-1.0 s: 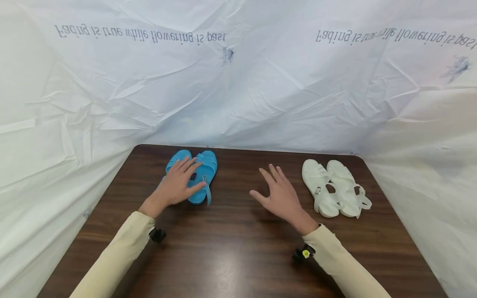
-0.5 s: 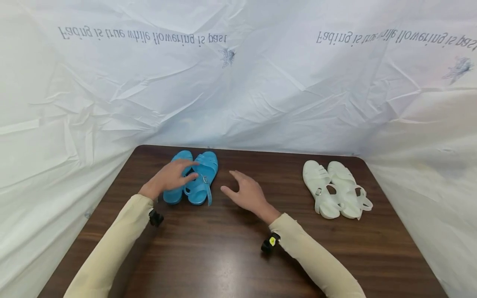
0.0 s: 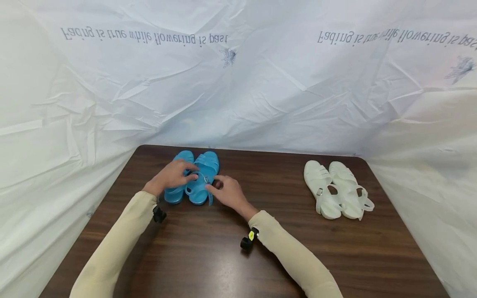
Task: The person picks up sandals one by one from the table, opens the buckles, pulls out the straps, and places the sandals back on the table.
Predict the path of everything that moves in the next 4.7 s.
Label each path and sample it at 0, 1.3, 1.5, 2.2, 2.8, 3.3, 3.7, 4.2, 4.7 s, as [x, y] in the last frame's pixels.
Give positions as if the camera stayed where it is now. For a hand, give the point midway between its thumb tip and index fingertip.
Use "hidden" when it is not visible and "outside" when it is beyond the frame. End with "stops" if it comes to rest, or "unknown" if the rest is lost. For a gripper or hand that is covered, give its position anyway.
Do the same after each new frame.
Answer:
blue sandal: [203, 177] [205, 177] [209, 175] [236, 192] [251, 214] [252, 218] stops
left hand: [198, 175] [202, 172] [207, 172] [237, 189] [252, 214] [253, 221] [263, 222] [263, 229] [262, 232]
right hand: [209, 182] [209, 181] [215, 180] [246, 199] [261, 221] [262, 229] [263, 230] [267, 235] [266, 234]

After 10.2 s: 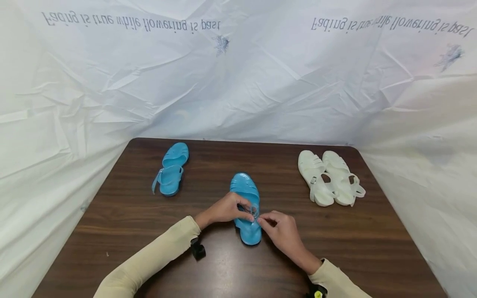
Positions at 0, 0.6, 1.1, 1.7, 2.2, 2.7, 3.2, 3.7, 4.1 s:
left hand: [255, 222] [257, 220] [256, 214] [254, 211] [251, 214] [246, 210] [252, 211] stops
right hand: [258, 221] [259, 222] [256, 220] [253, 220] [253, 220] [253, 221] [259, 215] [280, 221] [287, 228]

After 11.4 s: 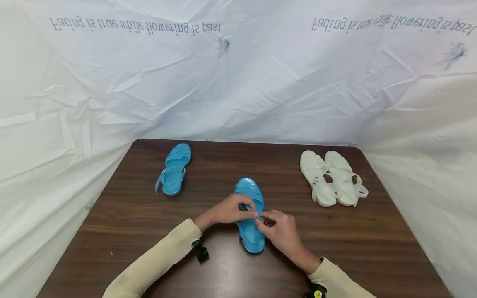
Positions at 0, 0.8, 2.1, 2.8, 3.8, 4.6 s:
left hand: [259, 218] [257, 218] [255, 218] [254, 213] [248, 208] [245, 219]
right hand: [259, 221] [261, 222] [259, 223] [258, 221] [282, 229] [271, 226]

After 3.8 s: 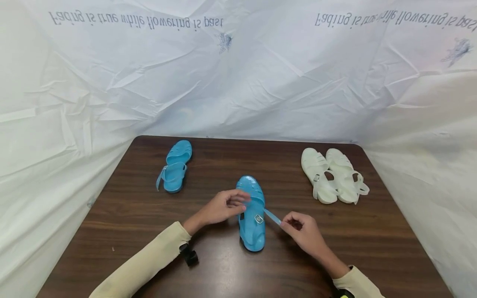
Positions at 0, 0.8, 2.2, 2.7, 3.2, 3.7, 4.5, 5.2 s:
blue sandal: [252, 214] [252, 214] [252, 210] [253, 208] [255, 205] [249, 186] [215, 162] [203, 167]
left hand: [250, 205] [246, 216] [247, 217] [235, 205] [173, 161] [166, 167] stops
right hand: [283, 226] [272, 222] [260, 223] [263, 219] [266, 213] [260, 194] [223, 167] [209, 172]

